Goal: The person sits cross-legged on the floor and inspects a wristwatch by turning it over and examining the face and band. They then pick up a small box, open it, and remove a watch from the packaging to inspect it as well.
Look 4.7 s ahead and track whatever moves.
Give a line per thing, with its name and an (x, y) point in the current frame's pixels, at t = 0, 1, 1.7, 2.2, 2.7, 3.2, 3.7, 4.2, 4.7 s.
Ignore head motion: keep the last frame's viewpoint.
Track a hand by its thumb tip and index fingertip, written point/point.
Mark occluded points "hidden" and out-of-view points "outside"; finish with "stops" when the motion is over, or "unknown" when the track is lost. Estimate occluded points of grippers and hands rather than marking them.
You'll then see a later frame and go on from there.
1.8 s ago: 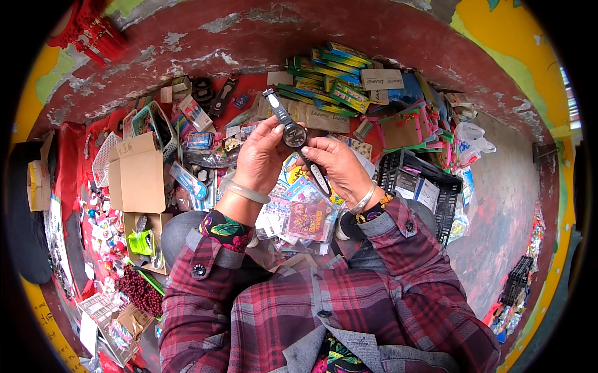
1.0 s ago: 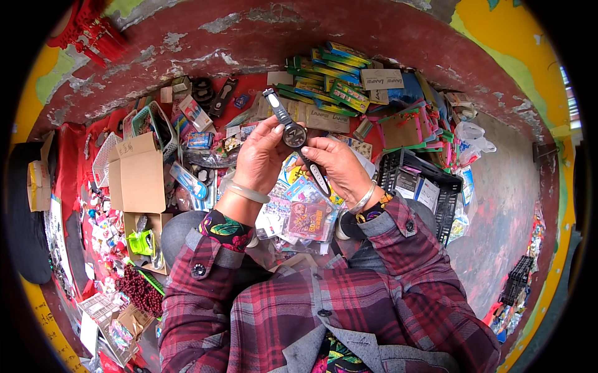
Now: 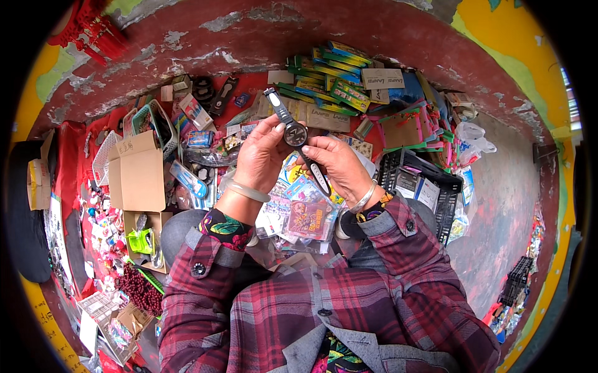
black wristwatch: (295, 134) (294, 134) (284, 128) (299, 141) (310, 137) (322, 139) (319, 141) (325, 140) (344, 135)

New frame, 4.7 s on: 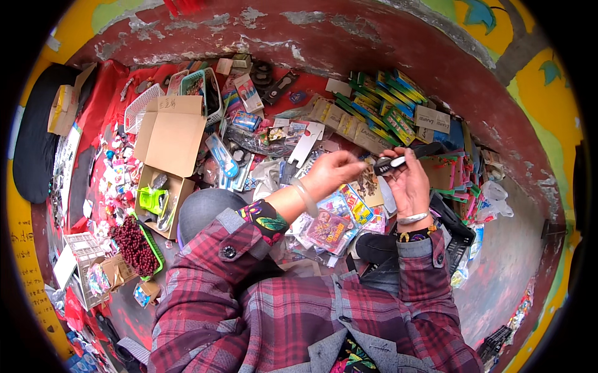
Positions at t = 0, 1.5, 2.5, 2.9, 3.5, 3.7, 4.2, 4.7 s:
black wristwatch: (396, 162) (383, 165) (426, 181) (429, 181) (424, 180) (421, 185) (424, 184) (418, 191)
long black watch box with window: (280, 87) (281, 80) (406, 103) (417, 194) (396, 162) stops
left hand: (360, 166)/(357, 164) (274, 106)/(263, 93) (366, 144)/(371, 118) (337, 198)/(349, 165) (320, 165)/(333, 129) (316, 160)/(332, 123) (330, 168)/(334, 119) (336, 174)/(341, 132)
right hand: (410, 150)/(397, 151) (387, 158)/(378, 161) (430, 163)/(426, 164) (434, 185)/(420, 165) (426, 163)/(422, 163) (424, 164)/(421, 162) (427, 166)/(423, 163) (421, 165)/(419, 162)

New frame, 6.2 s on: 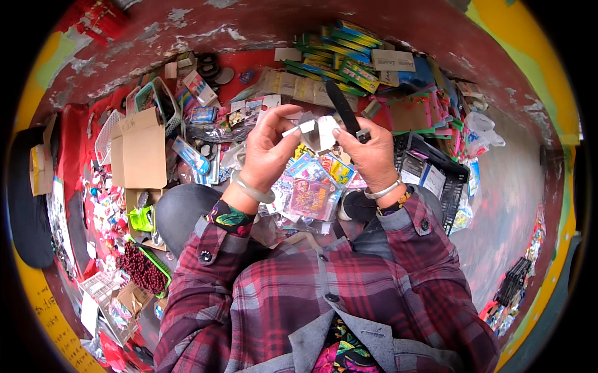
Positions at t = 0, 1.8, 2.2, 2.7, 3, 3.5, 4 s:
black wristwatch: (353, 123) (335, 136) (330, 149) (330, 140) (351, 136) (356, 112) (323, 140)
long black watch box with window: (319, 133) (316, 146) (316, 166) (316, 165) (313, 162) stops
left hand: (298, 134)/(297, 110) (306, 148)/(305, 146) (307, 166)/(324, 150) (315, 167)/(308, 160) (308, 162)/(300, 157) (317, 158)/(302, 156) (299, 146)/(294, 146)
right hand: (334, 132)/(339, 135) (327, 146)/(328, 143) (327, 163)/(327, 161) (325, 153)/(325, 149) (350, 120)/(345, 119) (350, 119)/(351, 109) (329, 146)/(326, 133)

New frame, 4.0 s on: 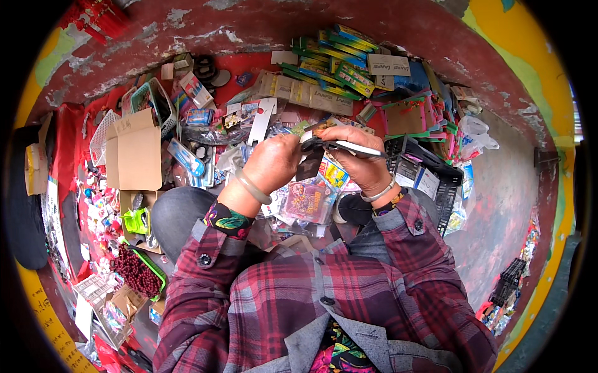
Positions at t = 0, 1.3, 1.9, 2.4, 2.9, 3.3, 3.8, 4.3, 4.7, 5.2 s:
black wristwatch: (322, 143) (316, 153) hidden hidden hidden hidden hidden hidden hidden hidden
long black watch box with window: (309, 162) (305, 152) (318, 151) (318, 147) (317, 151) (316, 161) (318, 170) (318, 157) (311, 131) (316, 133)
left hand: (298, 149)/(293, 149) (298, 145)/(295, 145) (301, 146)/(303, 142) (312, 150)/(307, 120) (311, 151)/(315, 125) (311, 149)/(313, 121) (313, 152)/(318, 130) (305, 128)/(314, 127) (293, 124)/(304, 118) (300, 129)/(311, 122)
right hand: (328, 149)/(326, 136) (325, 158)/(316, 142) (327, 162)/(318, 127) (323, 142)/(323, 122) (329, 147)/(328, 133) (335, 143)/(333, 125) (336, 142)/(331, 128) (326, 135)/(324, 119) (329, 144)/(326, 115) (332, 135)/(329, 117)

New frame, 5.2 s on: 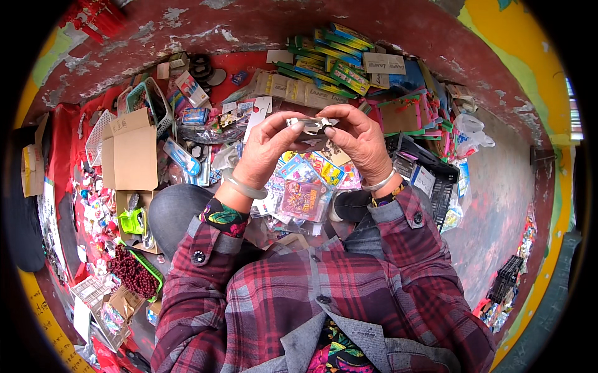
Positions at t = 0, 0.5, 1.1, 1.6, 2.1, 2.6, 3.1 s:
long black watch box with window: (312, 130) (311, 130) (305, 131) (311, 137) (317, 137) (321, 145) (321, 148)
left hand: (297, 126)/(308, 119) (300, 131)/(306, 120) (299, 134)/(303, 115) (312, 141)/(306, 120) (306, 138)/(306, 121) (316, 147)/(311, 114) (312, 151)/(315, 127)
right hand: (328, 131)/(325, 114) (331, 124)/(324, 116) (331, 134)/(325, 117) (325, 142)/(331, 133) (335, 136)/(334, 140) (351, 122)/(342, 129) (350, 124)/(343, 129)

